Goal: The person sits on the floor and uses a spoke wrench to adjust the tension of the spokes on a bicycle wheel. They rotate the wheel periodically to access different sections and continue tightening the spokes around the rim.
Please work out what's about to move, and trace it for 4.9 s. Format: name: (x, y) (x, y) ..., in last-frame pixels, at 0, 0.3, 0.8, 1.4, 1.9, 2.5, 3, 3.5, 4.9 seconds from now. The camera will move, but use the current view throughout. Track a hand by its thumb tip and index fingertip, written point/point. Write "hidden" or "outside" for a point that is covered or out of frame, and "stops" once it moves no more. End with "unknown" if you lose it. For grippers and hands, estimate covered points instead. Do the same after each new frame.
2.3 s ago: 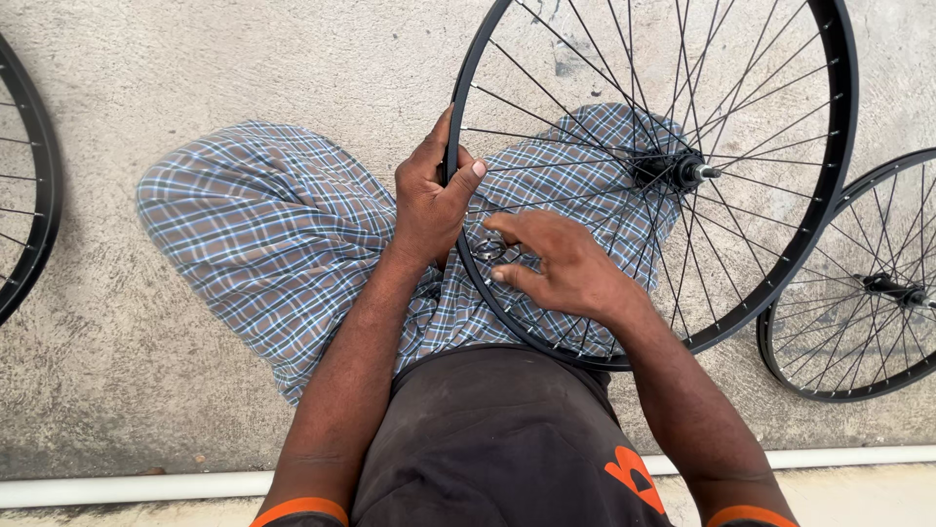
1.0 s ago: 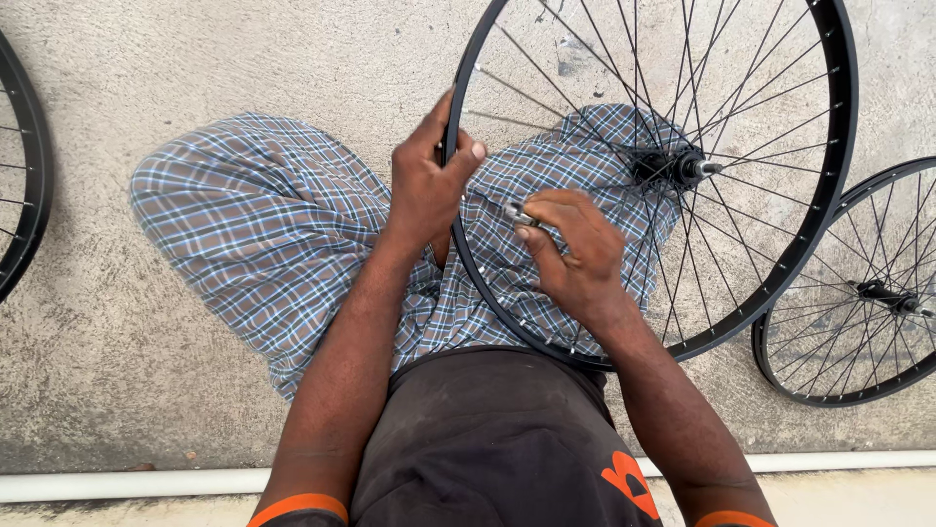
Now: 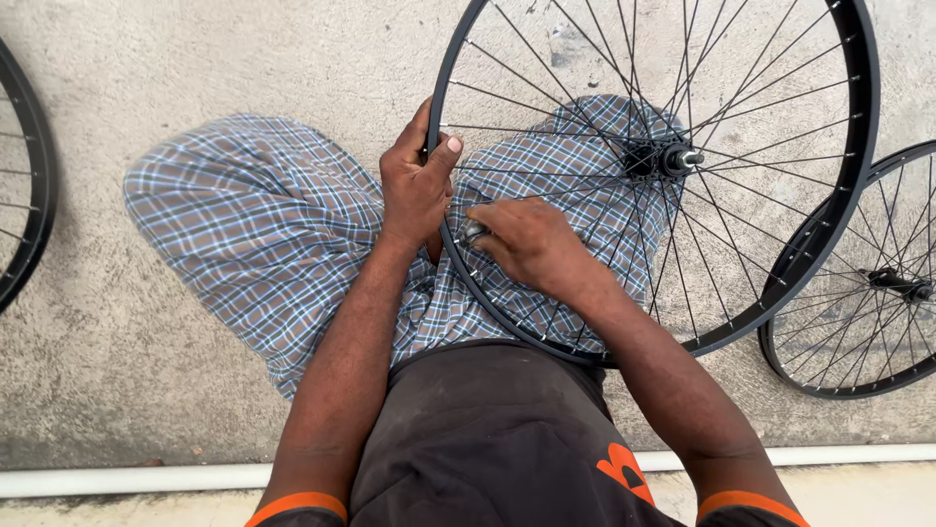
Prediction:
round silver spoke wrench: (475, 233) (465, 237) (466, 237) (466, 232) (499, 201) (480, 237) stops
left hand: (457, 139)/(440, 96) (453, 139)/(434, 93) (453, 138)/(434, 92) (456, 139)/(439, 94) (457, 115)/(437, 75) (476, 148)/(450, 91) (482, 146)/(457, 88) (482, 146)/(457, 88) (469, 152)/(441, 97)
right hand: (480, 244)/(476, 223) (470, 252)/(471, 224) (480, 246)/(468, 228) (476, 256)/(470, 231) (507, 221)/(504, 207) (487, 247)/(482, 217) (487, 252)/(480, 228) (483, 241)/(484, 213) (482, 252)/(489, 235)

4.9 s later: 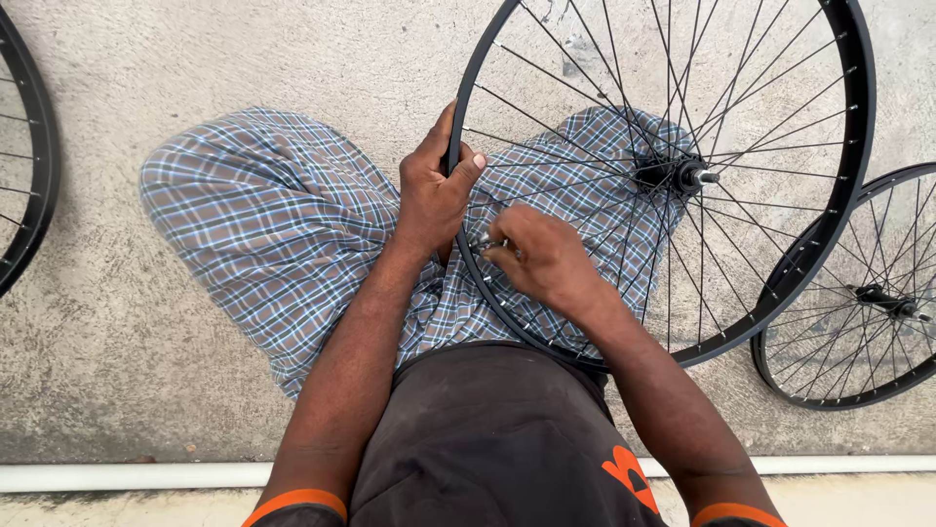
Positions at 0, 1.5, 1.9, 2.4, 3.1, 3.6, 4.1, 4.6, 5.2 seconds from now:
right hand: (491, 256)/(498, 239) (485, 242)/(485, 227) (486, 268)/(486, 233) (502, 249)/(494, 228) (482, 239)/(490, 223) (481, 241)/(486, 224) (475, 246)/(486, 238) (478, 240)/(487, 232) (481, 251)/(480, 223)

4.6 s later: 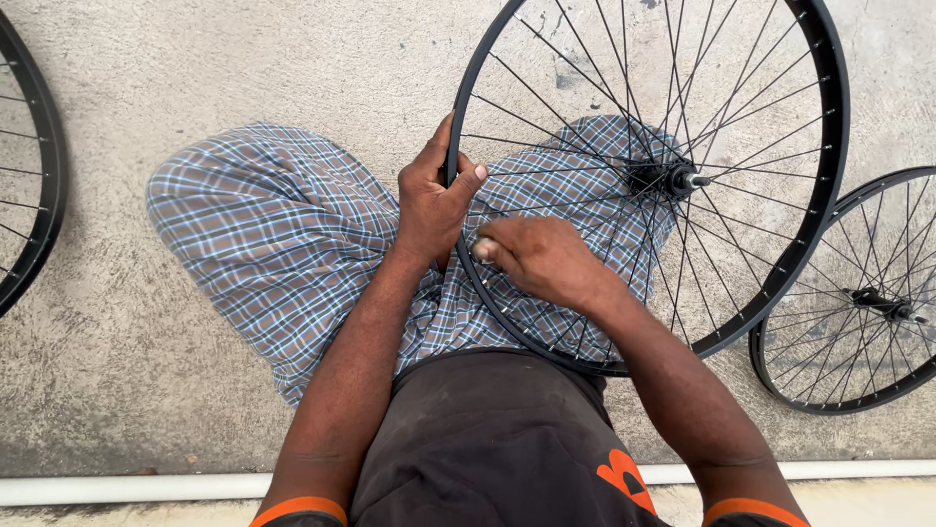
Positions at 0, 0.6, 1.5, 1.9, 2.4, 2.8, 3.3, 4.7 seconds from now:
left hand: (485, 166)/(454, 109) (480, 165)/(453, 108) (484, 165)/(455, 109) (491, 166)/(462, 109) (492, 166)/(465, 108) (494, 165)/(465, 106) (490, 162)/(462, 106) (466, 151)/(446, 102)
right hand: (476, 248)/(485, 241) (480, 259)/(478, 232) (478, 260)/(485, 245) (490, 256)/(484, 234) (502, 251)/(482, 233) (497, 263)/(496, 242) (489, 268)/(496, 252) (480, 261)/(476, 228)

